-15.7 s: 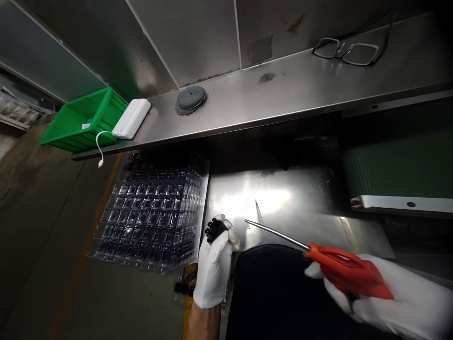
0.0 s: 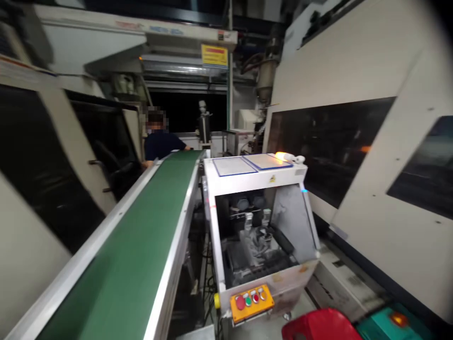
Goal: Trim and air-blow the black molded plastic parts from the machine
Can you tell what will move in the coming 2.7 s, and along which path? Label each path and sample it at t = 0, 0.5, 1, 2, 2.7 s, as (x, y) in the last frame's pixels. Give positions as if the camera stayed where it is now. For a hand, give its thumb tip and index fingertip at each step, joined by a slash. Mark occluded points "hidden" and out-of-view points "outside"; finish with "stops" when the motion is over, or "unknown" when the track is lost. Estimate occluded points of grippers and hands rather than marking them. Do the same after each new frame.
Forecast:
right hand: (231, 319)/(226, 315) (271, 203)/(266, 199) (268, 208)/(262, 204) unknown

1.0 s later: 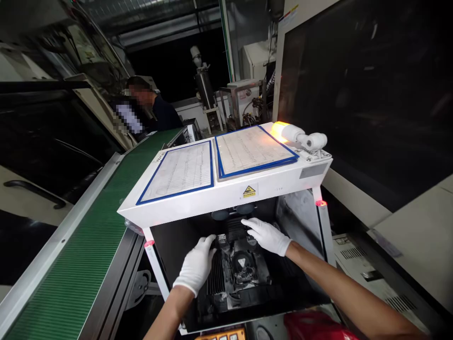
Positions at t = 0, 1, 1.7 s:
left hand: (212, 249)/(215, 238) (221, 238)/(226, 231) (222, 241)/(228, 231)

